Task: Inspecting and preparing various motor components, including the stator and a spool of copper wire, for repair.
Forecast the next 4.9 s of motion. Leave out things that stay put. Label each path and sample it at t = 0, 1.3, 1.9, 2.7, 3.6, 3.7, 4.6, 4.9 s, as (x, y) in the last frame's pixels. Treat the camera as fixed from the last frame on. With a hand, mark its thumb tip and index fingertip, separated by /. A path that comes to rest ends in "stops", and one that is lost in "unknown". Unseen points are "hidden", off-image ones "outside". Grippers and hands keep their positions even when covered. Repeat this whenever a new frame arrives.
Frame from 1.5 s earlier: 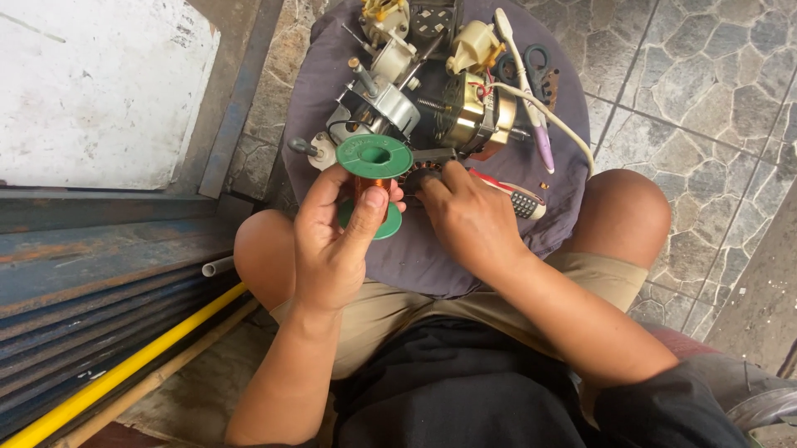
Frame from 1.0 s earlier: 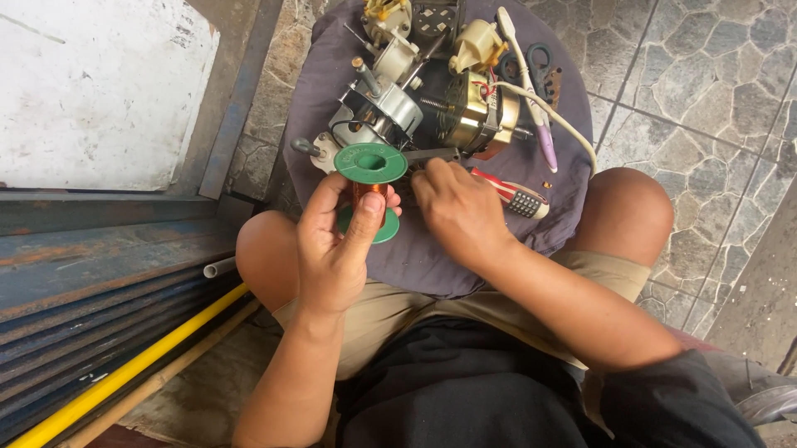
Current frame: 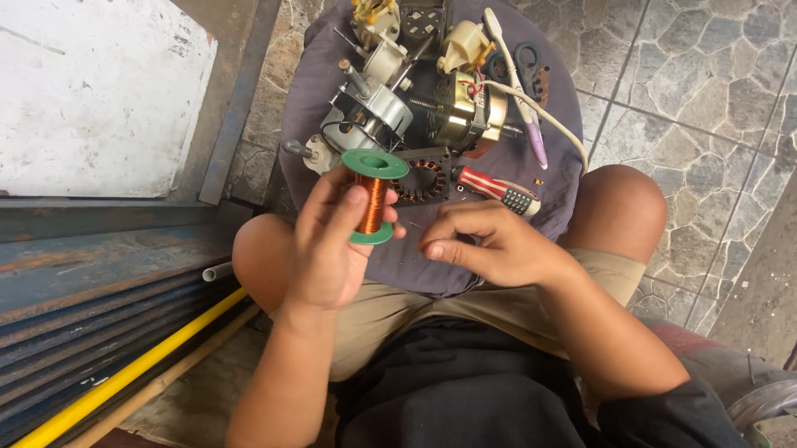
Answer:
green spool of copper wire: (371, 198) (386, 192) (375, 201) (368, 207) (365, 199) (362, 199) stops
left hand: (358, 188)/(369, 171) (396, 200)/(395, 165) (381, 203)/(386, 184) (381, 213)/(378, 200) (374, 202)/(367, 180) (372, 205)/(366, 182) stops
right hand: (428, 251)/(424, 255) (430, 206)/(420, 207) (417, 188)/(420, 182) (423, 195)/(424, 189) (411, 180)/(416, 191) (407, 179)/(412, 191) (416, 191)/(426, 201) (412, 213)/(425, 213)

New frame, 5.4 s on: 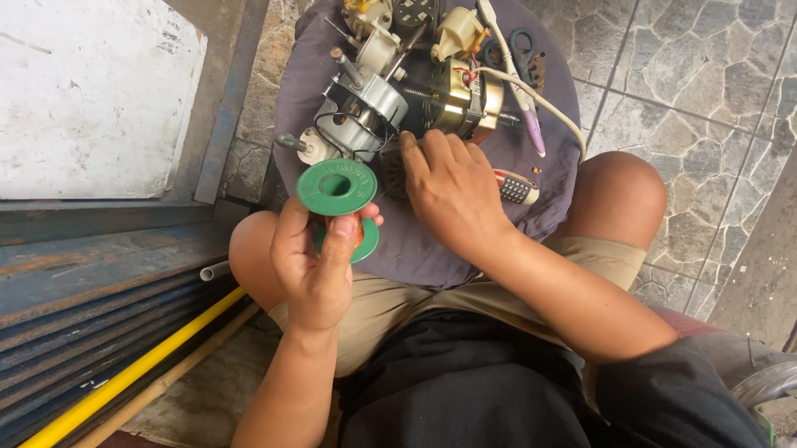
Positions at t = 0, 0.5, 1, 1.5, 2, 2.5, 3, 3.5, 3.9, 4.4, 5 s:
green spool of copper wire: (341, 212) (335, 213) (359, 209) (386, 212) (363, 206) (367, 206) (380, 206) (388, 202) (417, 204) (403, 219) (374, 190)
square stator with copper coils: (403, 172) (408, 175) (414, 186) (404, 181) (394, 174) (399, 176) (404, 180) (413, 183) (434, 195) (424, 201) (427, 190)
screwdriver with flag-pattern handle: (509, 187) (509, 187) (509, 187) (486, 177) (469, 170) (454, 182) (441, 156) (437, 156) stops
left hand: (348, 216)/(348, 189) (340, 219)/(340, 195) (376, 216)/(369, 189) (383, 209)/(389, 175) (354, 201)/(373, 172) (357, 199)/(378, 173) (368, 198)/(385, 177) (380, 190)/(396, 174) (422, 199)/(423, 185) (408, 219)/(405, 202) (388, 194)/(384, 174)
right hand: (412, 155)/(404, 132) (412, 150)/(412, 148) (423, 176)/(437, 163) (428, 190)/(444, 168) (479, 189)/(481, 164) (464, 192)/(457, 186) (463, 172)/(454, 167) (454, 171)/(446, 162) (453, 196)/(446, 147) (434, 188)/(437, 164) (481, 164)/(471, 142)

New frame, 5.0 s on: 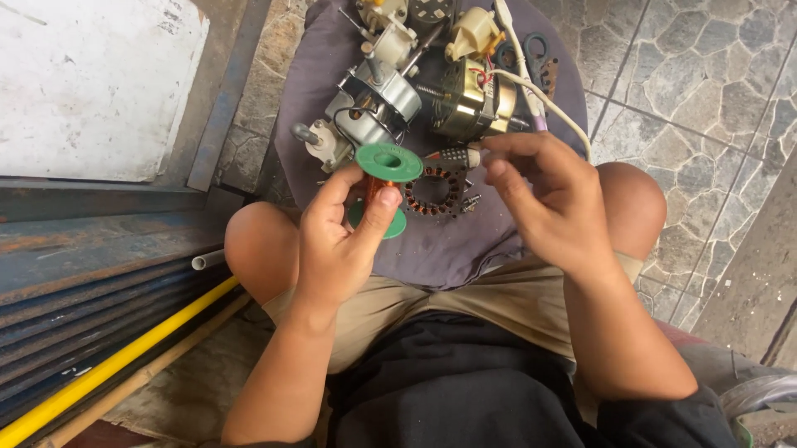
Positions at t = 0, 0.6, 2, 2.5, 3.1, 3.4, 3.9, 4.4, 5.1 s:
green spool of copper wire: (382, 189) (405, 204) (384, 212) (392, 216) (366, 202) (378, 206) (369, 208) (385, 201) (390, 206)
left hand: (397, 193)/(393, 173) (415, 232)/(416, 189) (403, 209)/(397, 189) (404, 216)/(392, 196) (361, 193)/(370, 185) (385, 202)/(380, 178) (377, 207)/(371, 184) (384, 194)/(390, 179) (404, 204)/(395, 183)
right hand: (489, 168)/(481, 145) (437, 171)/(431, 167) (425, 193)/(423, 189) (433, 181)/(427, 188) (421, 208)/(423, 204) (424, 197)/(425, 194) (428, 182)/(441, 194) (427, 213)/(423, 215) (423, 205)/(424, 202)

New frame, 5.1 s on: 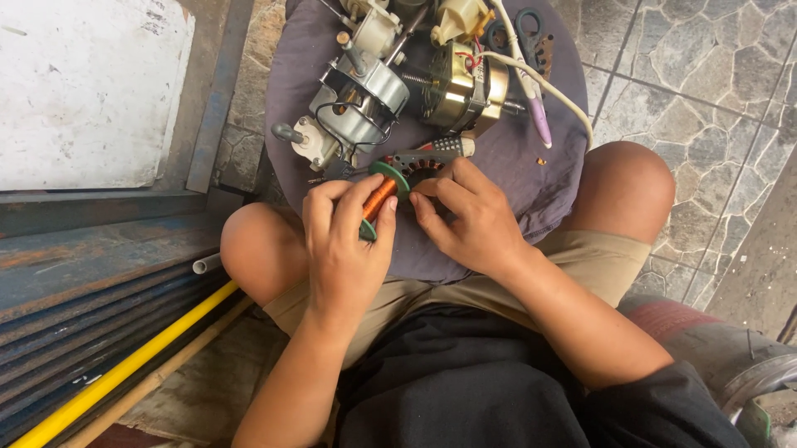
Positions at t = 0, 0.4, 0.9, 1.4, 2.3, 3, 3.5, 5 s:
green spool of copper wire: (379, 199) (388, 191) (403, 196) (397, 208) (389, 197) (383, 198) (389, 218) (363, 206)
left hand: (394, 196)/(382, 175) (410, 198)/(381, 184) (424, 209)/(402, 181) (426, 214)/(385, 182) (419, 200)/(391, 174) (413, 201)/(388, 177) (417, 223)/(395, 194) (401, 205)/(376, 185)
right hand: (413, 196)/(415, 193) (426, 174)/(424, 170) (421, 178)/(424, 167) (419, 178)/(421, 173) (429, 164)/(436, 182) (428, 160)/(431, 170) (420, 164)/(430, 170) (418, 182)/(426, 191)

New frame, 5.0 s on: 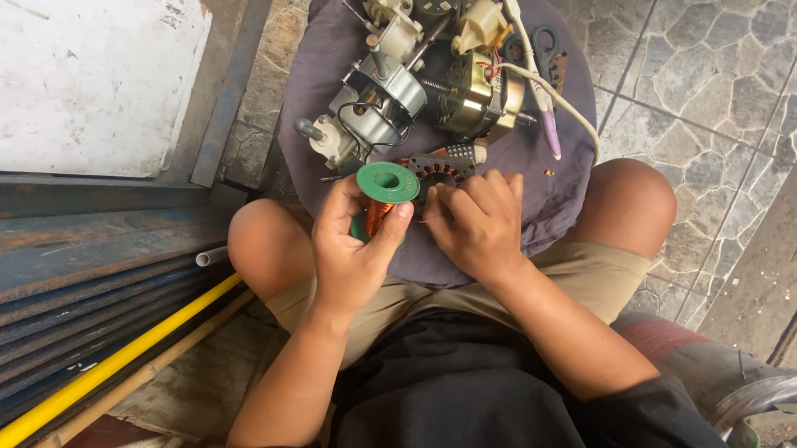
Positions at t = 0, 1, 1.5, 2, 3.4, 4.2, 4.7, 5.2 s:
green spool of copper wire: (382, 205) (392, 209) (396, 212) (385, 207) (406, 197) (403, 204) (409, 205) (398, 202)
left hand: (419, 207)/(396, 186) (428, 211)/(405, 190) (432, 214)/(409, 195) (421, 213)/(398, 192) (408, 199)/(402, 170) (430, 205)/(414, 187) (433, 207)/(418, 194) (412, 200)/(404, 186)
right hand: (435, 186)/(441, 196) (440, 179)/(441, 180) (438, 175)/(446, 191) (436, 184)/(447, 194) (428, 200)/(432, 195) (451, 178)/(451, 189) (444, 181)/(453, 195) (429, 207)/(436, 211)

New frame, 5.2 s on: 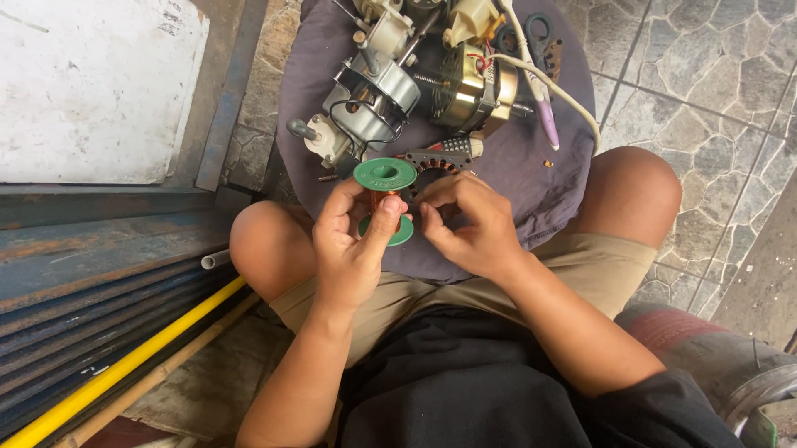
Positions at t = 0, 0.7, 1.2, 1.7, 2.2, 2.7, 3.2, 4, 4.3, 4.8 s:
left hand: (398, 198)/(390, 184) (378, 193)/(388, 178) (402, 204)/(387, 182) (399, 202)/(385, 182) (388, 199)/(382, 181) (404, 201)/(387, 175) (400, 207)/(390, 187) (391, 199)/(381, 174) (404, 200)/(390, 175) (410, 203)/(385, 178)
right hand: (417, 205)/(424, 208) (427, 174)/(432, 184) (434, 182)/(434, 194) (430, 173)/(433, 190) (416, 177)/(424, 178) (423, 175)/(431, 178) (417, 183)/(423, 187) (420, 190)/(425, 193) (418, 186)/(418, 185) (429, 170)/(433, 183)

